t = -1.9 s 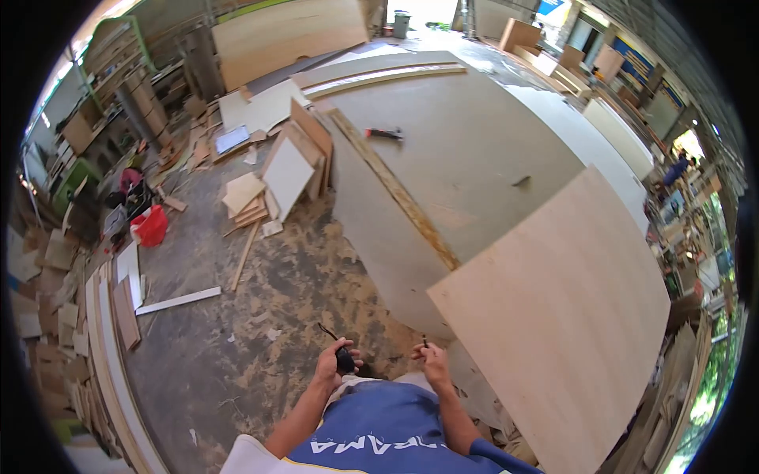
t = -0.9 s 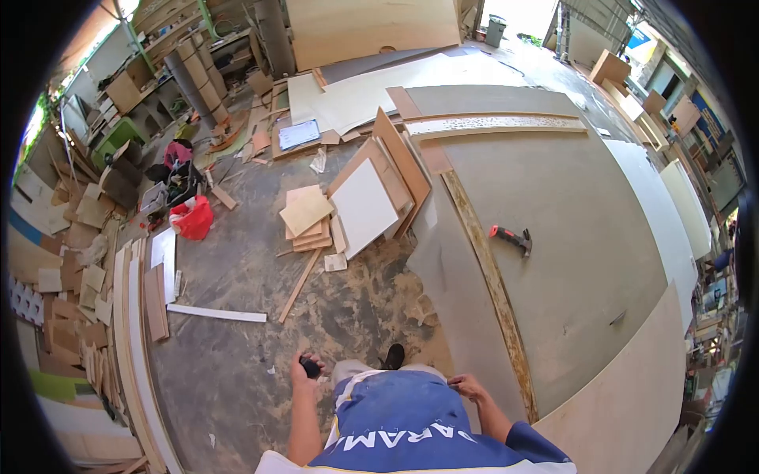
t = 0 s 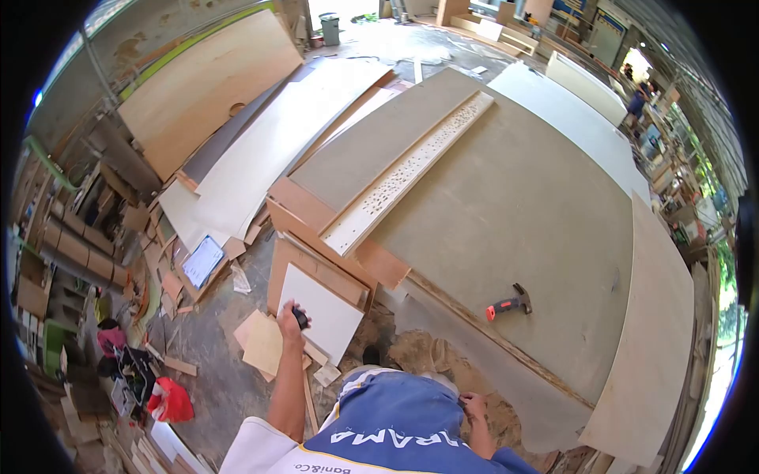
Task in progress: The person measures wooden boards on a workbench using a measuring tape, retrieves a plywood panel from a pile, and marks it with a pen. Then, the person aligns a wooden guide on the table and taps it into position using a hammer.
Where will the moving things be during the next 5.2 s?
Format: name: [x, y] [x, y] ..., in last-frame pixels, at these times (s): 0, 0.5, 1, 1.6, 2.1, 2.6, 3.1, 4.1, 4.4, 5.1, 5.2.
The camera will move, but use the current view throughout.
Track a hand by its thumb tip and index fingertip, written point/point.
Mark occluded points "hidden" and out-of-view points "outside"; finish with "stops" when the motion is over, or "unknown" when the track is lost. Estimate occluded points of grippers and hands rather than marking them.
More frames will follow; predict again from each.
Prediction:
claw hammer with black and red handle: [510, 305] [510, 305] [510, 305] [510, 305] [510, 305] [510, 305] [510, 305] [510, 305] [517, 302] [493, 291] [506, 298]
long T-shaped wooden guide: [409, 169] [409, 169] [409, 169] [415, 166] [416, 165] [413, 159] [452, 185] [489, 223] [490, 218] stops
black tape measure: [300, 318] [312, 197] [329, 211] [317, 221] [314, 222] [317, 219] [373, 269] hidden hidden hidden hidden
left hand: [292, 300]/[299, 305] [321, 198]/[316, 201] [343, 213]/[332, 216] [327, 224]/[317, 226] [326, 225]/[320, 228] [333, 220]/[325, 226] [387, 270]/[376, 279] [441, 295]/[438, 297] [437, 294]/[437, 299] [432, 294]/[435, 300] [430, 294]/[431, 301]
right hand: [459, 396]/[458, 395] [440, 406]/[443, 407] [448, 388]/[452, 386] [391, 279]/[392, 285] [390, 268]/[395, 277] [387, 240]/[393, 252] [439, 277]/[447, 290] [503, 293]/[503, 306] [498, 303]/[510, 315] [501, 292]/[488, 296] [508, 294]/[496, 296]

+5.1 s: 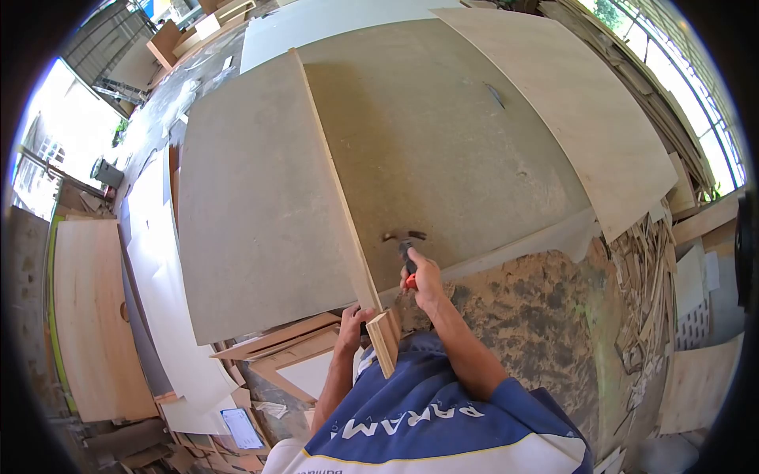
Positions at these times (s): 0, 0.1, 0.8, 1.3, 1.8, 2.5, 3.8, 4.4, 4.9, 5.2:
claw hammer with black and red handle: [407, 255] [423, 245] [411, 246] [380, 265] [386, 266] [375, 241] [333, 232] [350, 218] [322, 227] [319, 228]
long T-shaped wooden guide: [334, 196] [333, 194] [326, 193] [324, 195] [327, 195] [312, 205] [314, 222] [304, 220] [296, 222] [290, 225]
left hand: [368, 312]/[376, 307] [367, 313]/[375, 310] [359, 312]/[363, 320] [353, 312]/[358, 318] [351, 311]/[358, 314] [333, 349]/[339, 339] [328, 389]/[332, 380] [319, 387]/[324, 377] [315, 384]/[318, 375] [313, 388]/[317, 376]
right hand: [414, 248]/[407, 263] [421, 241]/[414, 252] [405, 250]/[399, 258] [385, 263]/[381, 271] [389, 264]/[386, 272] [373, 239]/[370, 250] [337, 227]/[334, 233] [342, 214]/[337, 223] [325, 224]/[323, 232] [317, 226]/[317, 235]

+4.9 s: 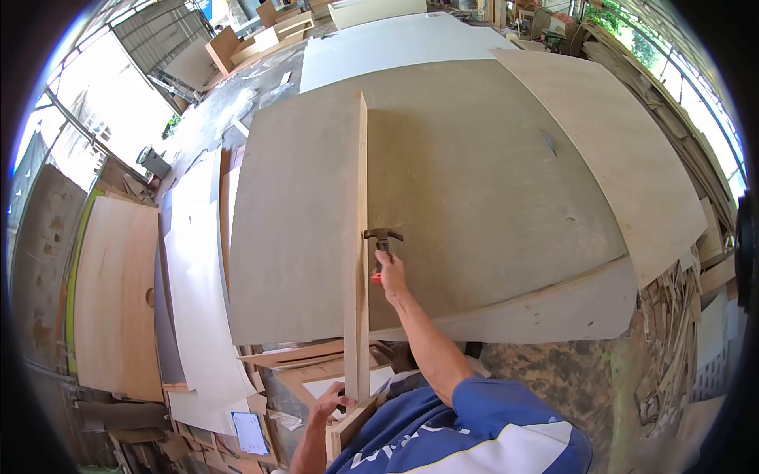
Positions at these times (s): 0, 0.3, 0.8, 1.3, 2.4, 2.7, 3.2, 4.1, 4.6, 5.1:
claw hammer with black and red handle: [382, 251] [379, 252] [406, 236] [396, 201] [357, 206] [404, 264] [512, 328] [552, 333] [549, 319] [503, 281]
long T-shaped wooden guide: [357, 243] [352, 247] [355, 270] [348, 264] [317, 259] [313, 245] [393, 246] [530, 222] [504, 206] [486, 176]
black tape measure: [342, 396] [339, 398] [336, 454] [341, 461] [315, 444] [305, 412] [358, 382] [459, 349] [400, 347] [418, 399]
left hand: [353, 400]/[355, 392] [349, 404]/[354, 392] [344, 466]/[351, 454] outside/[347, 461] [321, 456]/[328, 443] [313, 424]/[322, 411] [370, 380]/[372, 375] [481, 351]/[438, 344] [414, 348]/[400, 350] [424, 392]/[423, 394]
right hand: [387, 249]/[383, 256] [379, 250]/[377, 259] [408, 228]/[402, 239] [392, 196]/[387, 204] [355, 202]/[355, 212] [403, 263]/[401, 271] [514, 330]/[508, 334] [551, 341]/[546, 336] [547, 327]/[544, 326] [505, 288]/[499, 288]

